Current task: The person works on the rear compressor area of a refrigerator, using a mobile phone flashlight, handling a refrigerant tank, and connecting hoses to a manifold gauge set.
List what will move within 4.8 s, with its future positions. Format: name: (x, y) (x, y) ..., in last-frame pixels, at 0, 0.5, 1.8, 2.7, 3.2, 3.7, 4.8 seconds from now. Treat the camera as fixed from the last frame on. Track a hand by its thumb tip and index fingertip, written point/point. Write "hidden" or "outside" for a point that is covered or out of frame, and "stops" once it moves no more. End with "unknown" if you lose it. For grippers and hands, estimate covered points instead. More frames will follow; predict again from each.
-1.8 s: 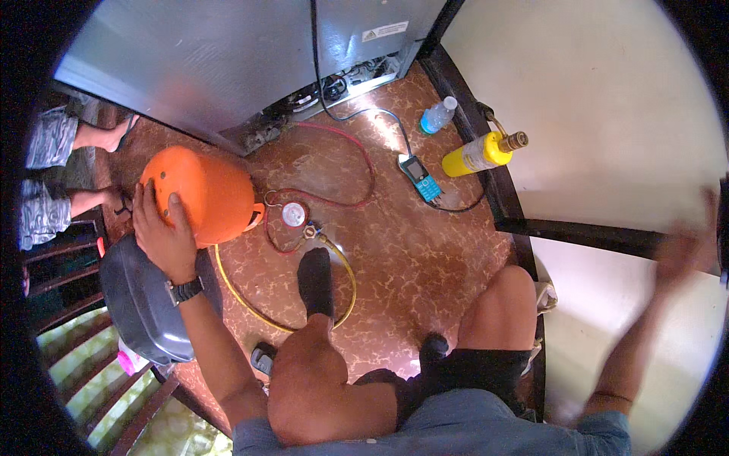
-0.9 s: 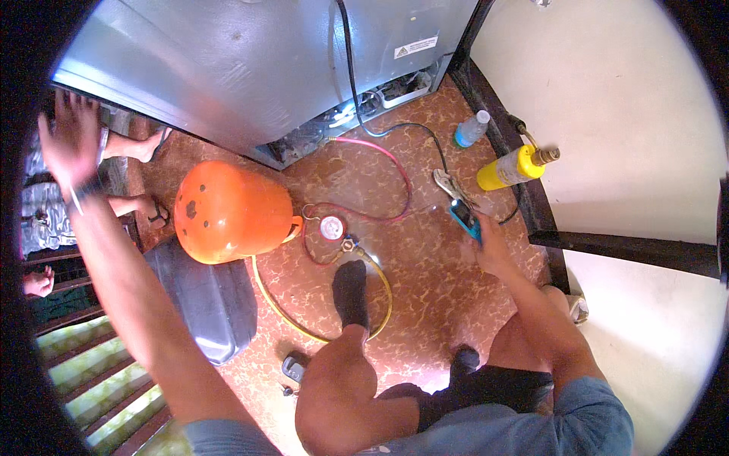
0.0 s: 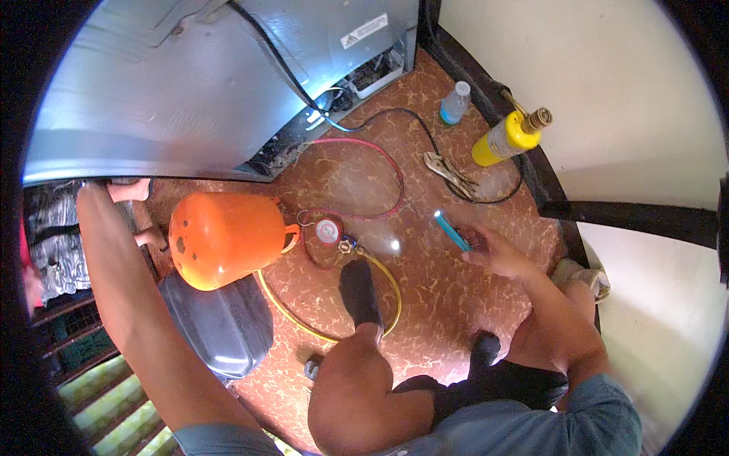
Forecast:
teal keypad mobile phone: (453, 233) (455, 237) (467, 223) (467, 228) (458, 224) (383, 226) (362, 242)
right hand: (462, 259)/(461, 225) (464, 266)/(461, 233) (477, 237)/(463, 215) (481, 239)/(463, 229) (468, 239)/(461, 216) (400, 254)/(404, 217) (374, 91)/(357, 76)

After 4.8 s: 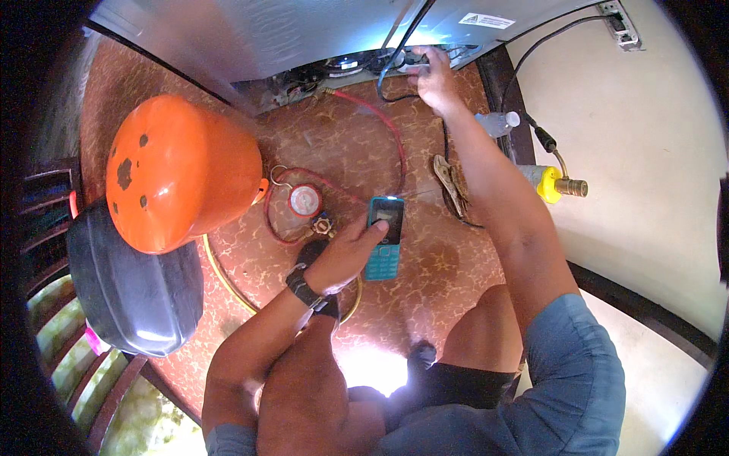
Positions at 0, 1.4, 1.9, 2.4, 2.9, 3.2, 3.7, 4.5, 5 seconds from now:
teal keypad mobile phone: (384, 238) (370, 240) (367, 243) (368, 245) (369, 250) (369, 247) (361, 231) (357, 215) (357, 229)
left hand: (383, 225)/(394, 218) (369, 229)/(379, 213) (366, 230)/(378, 220) (367, 234)/(377, 222) (368, 238)/(378, 225) (369, 237)/(378, 225) (341, 209)/(366, 210) (320, 199)/(361, 192) (322, 207)/(366, 203)
right hand: (420, 70)/(413, 46) (404, 53)/(404, 49) (409, 55)/(402, 52) (414, 60)/(407, 46) (413, 57)/(408, 44) (426, 70)/(424, 49) (434, 270)/(448, 248) (435, 269)/(446, 248) (432, 256)/(430, 253)

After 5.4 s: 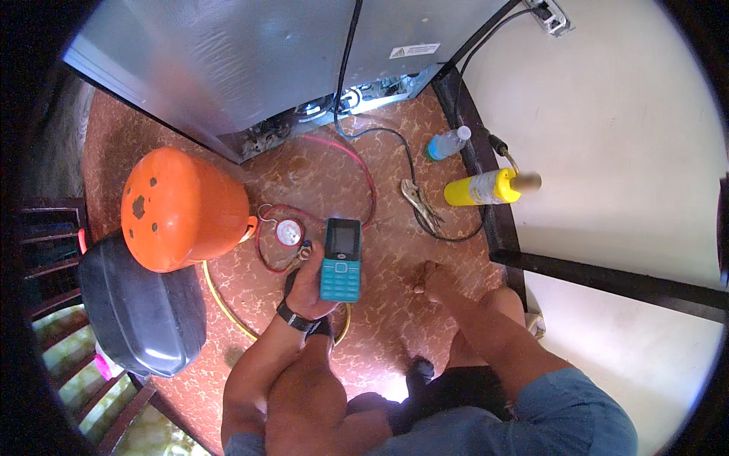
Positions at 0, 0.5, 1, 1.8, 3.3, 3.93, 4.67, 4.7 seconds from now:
teal keypad mobile phone: (342, 260) (354, 266) (390, 221) (381, 241) (337, 219) (349, 226) (336, 229) (334, 228)
left hand: (310, 238)/(351, 239) (318, 247)/(362, 251) (329, 186)/(408, 182) (334, 210)/(401, 213) (292, 209)/(334, 193) (303, 213)/(349, 205) (298, 211)/(342, 206) (294, 212)/(338, 207)

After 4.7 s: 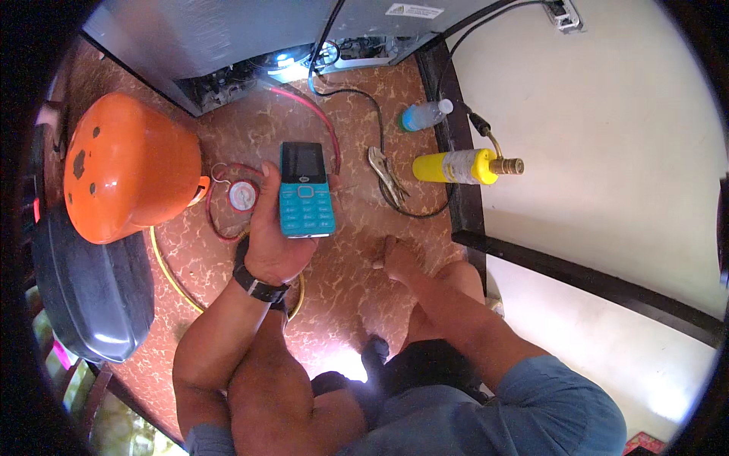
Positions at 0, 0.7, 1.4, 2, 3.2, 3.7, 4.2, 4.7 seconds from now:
teal keypad mobile phone: (305, 189) (268, 181) (288, 205) (290, 211) (380, 229) (362, 225) (339, 241) (347, 238)
left hand: (261, 167)/(312, 166) (228, 161)/(281, 156) (245, 189)/(294, 183) (249, 199)/(296, 182) (354, 240)/(357, 221) (337, 325)/(335, 314) (335, 327)/(335, 320) (332, 334)/(332, 324)
right hand: (380, 262)/(390, 245) (379, 264)/(394, 242) (374, 263)/(386, 243) (377, 270)/(391, 242) (382, 245)/(389, 210) (368, 241)/(371, 202) (342, 256)/(345, 219) (351, 255)/(353, 216)

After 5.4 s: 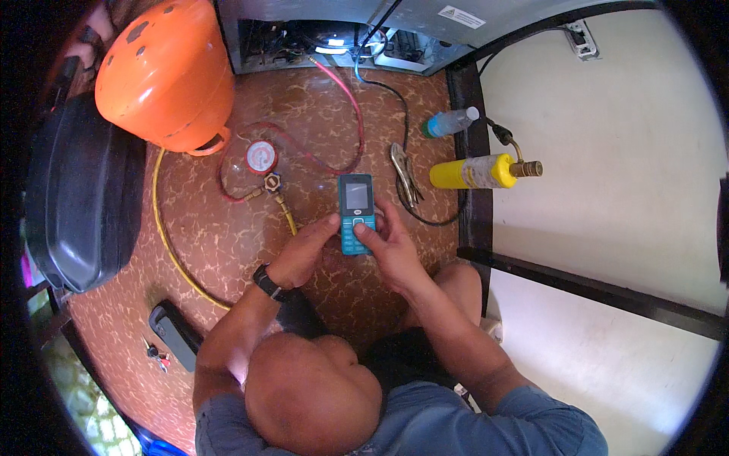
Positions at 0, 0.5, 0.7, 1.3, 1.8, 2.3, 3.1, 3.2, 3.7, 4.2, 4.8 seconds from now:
teal keypad mobile phone: (358, 214) (338, 208) (341, 206) (343, 216) (339, 216) (343, 218) (355, 215) (356, 209) (358, 214) (357, 209) (353, 227)
left hand: (335, 216)/(354, 221) (331, 200)/(345, 208) (331, 195)/(348, 209) (332, 204)/(349, 217) (328, 206)/(346, 220) (332, 209)/(350, 220) (345, 206)/(362, 216) (346, 199)/(365, 211) (344, 204)/(361, 213) (340, 201)/(357, 206) (343, 221)/(358, 227)
right hand: (358, 224)/(372, 195) (374, 192)/(375, 179) (421, 65)/(416, 58) (380, 38)/(381, 36) (380, 47)/(383, 41) (380, 47)/(380, 50) (407, 177)/(410, 170) (391, 228)/(398, 213) (356, 253)/(361, 230) stops

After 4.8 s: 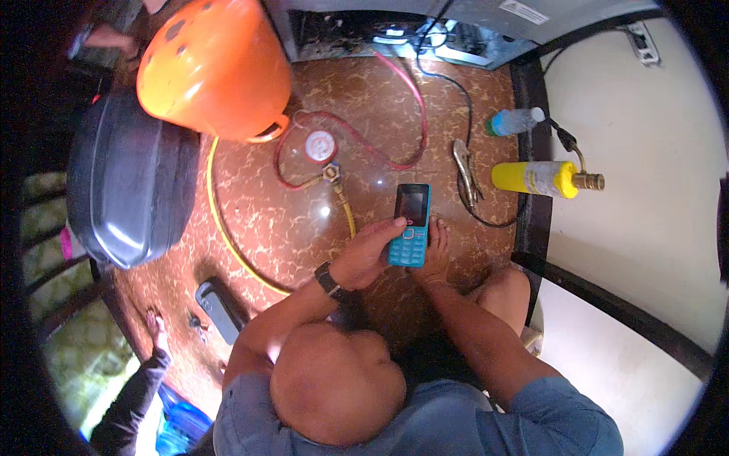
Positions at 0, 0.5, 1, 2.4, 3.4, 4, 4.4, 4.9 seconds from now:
teal keypad mobile phone: (409, 225) (385, 237) (340, 213) (297, 205) (273, 208) (282, 215) (287, 211) (285, 202)
left hand: (399, 218)/(414, 224) (374, 236)/(390, 234) (312, 211)/(344, 208) (277, 209)/(310, 193) (258, 215)/(293, 194) (267, 223)/(298, 205) (271, 218)/(304, 203) (271, 208)/(303, 190)
right hand: (413, 244)/(421, 222) (425, 238)/(430, 215) (368, 229)/(358, 191) (348, 208)/(356, 182) (327, 184)/(341, 166) (330, 176)/(340, 169) (329, 187)/(334, 166) (320, 178)/(338, 164)

